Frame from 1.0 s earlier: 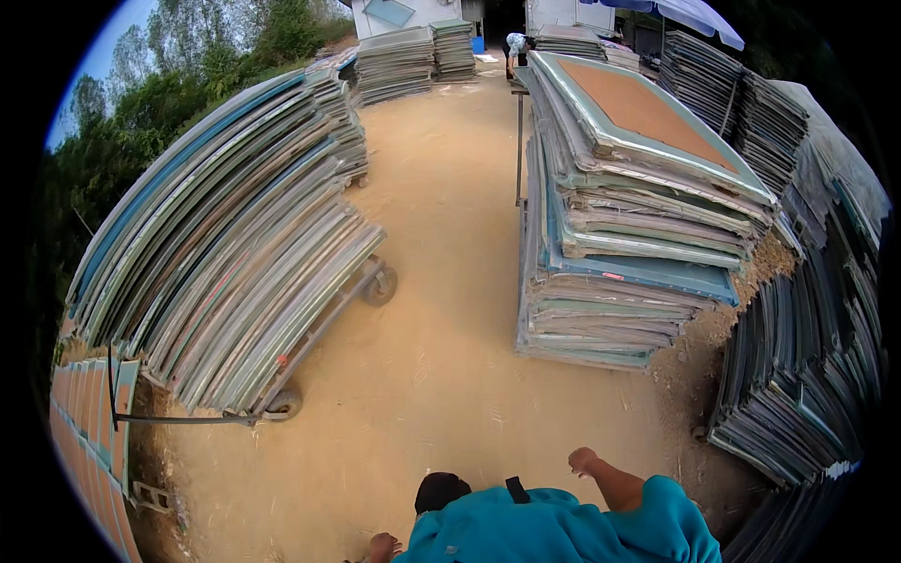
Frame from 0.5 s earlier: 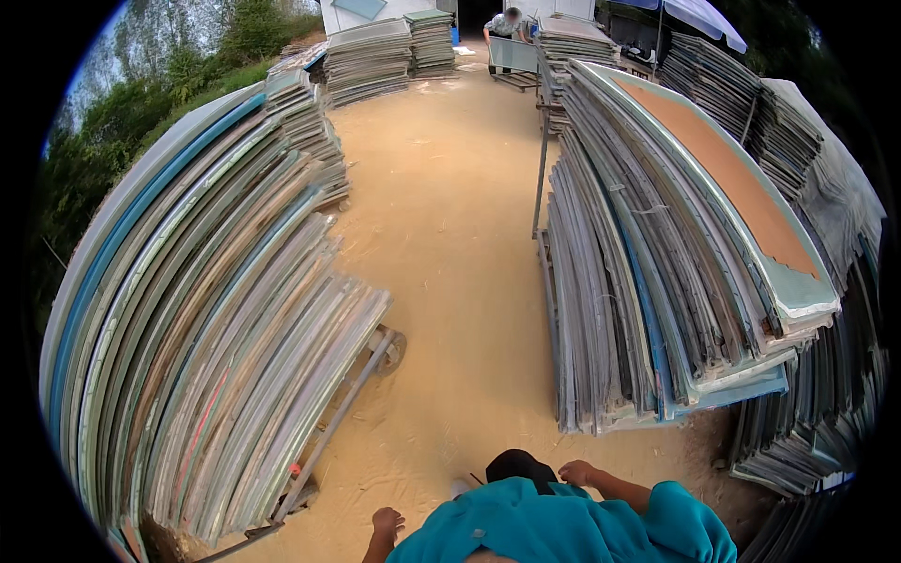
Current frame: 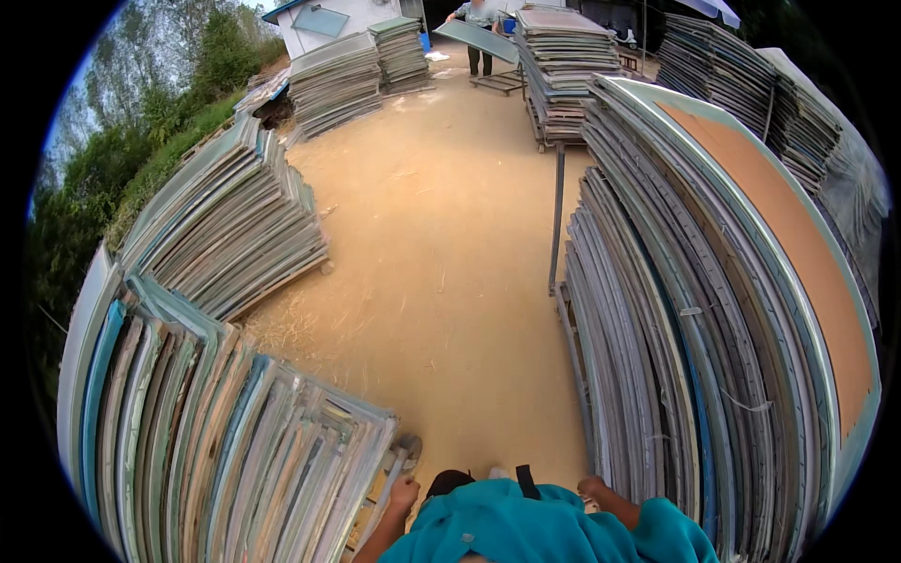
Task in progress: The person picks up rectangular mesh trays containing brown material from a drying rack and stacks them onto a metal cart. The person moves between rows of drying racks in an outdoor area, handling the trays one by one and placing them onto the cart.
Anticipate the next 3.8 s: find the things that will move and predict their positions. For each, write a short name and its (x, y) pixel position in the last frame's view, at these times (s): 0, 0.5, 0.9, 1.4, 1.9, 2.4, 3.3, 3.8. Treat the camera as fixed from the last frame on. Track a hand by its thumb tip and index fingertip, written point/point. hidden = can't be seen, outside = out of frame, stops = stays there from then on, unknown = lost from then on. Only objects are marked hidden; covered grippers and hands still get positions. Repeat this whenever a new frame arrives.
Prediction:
left hand: (415, 484)/(415, 482) (383, 398)/(384, 401) (387, 263)/(389, 264) (375, 234)/(375, 235) (385, 161)/(385, 160) (388, 133)/(389, 134) (408, 100)/(408, 100) (412, 98)/(413, 99)
right hand: (575, 491)/(578, 493) (539, 340)/(541, 346) (519, 300)/(520, 303) (478, 156)/(478, 158) (464, 154)/(467, 158) (462, 129)/(463, 131) (462, 115)/(462, 116) (472, 86)/(473, 89)

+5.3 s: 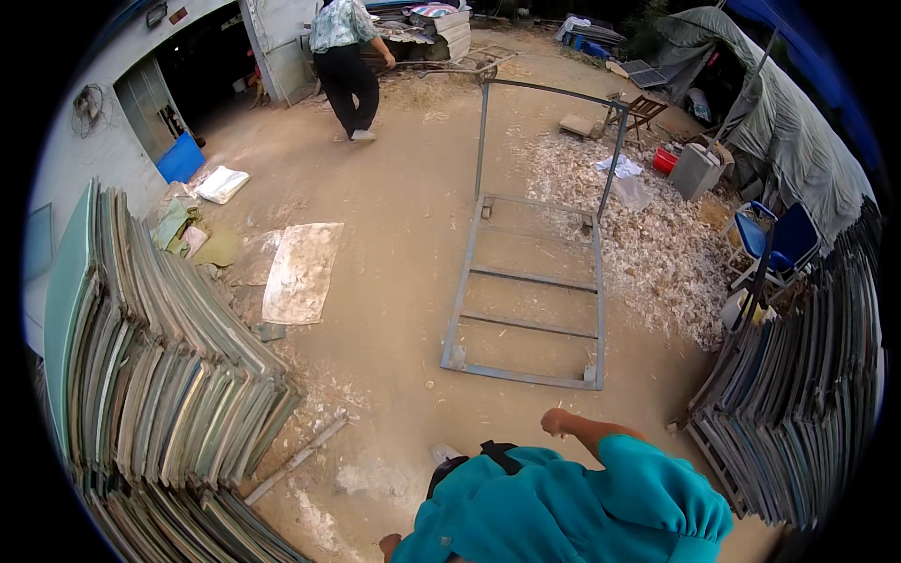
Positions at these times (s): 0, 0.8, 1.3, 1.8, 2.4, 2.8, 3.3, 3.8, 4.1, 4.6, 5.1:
empty gray metal cart: (531, 280) (531, 280) (531, 280) (531, 280) (531, 280) (531, 280) (531, 280) (531, 280) (531, 280) (514, 98) (516, 102)
left hand: (395, 525)/(393, 524) (298, 338)/(300, 338) (298, 228)/(299, 230) (320, 184)/(320, 184) (340, 164)/(342, 162) (378, 120)/(379, 122) (398, 105)/(399, 108) (387, 115)/(387, 117) (398, 108)/(399, 110) (431, 85)/(432, 88) (427, 87)/(427, 89)
right hand: (555, 432)/(553, 431) (423, 264)/(423, 269) (418, 260)/(421, 265) (419, 189)/(422, 192) (436, 165)/(440, 168) (442, 156)/(439, 158) (470, 135)/(467, 139) (454, 132)/(454, 140) (460, 135)/(458, 145) (524, 94)/(521, 101) (516, 101)/(513, 100)

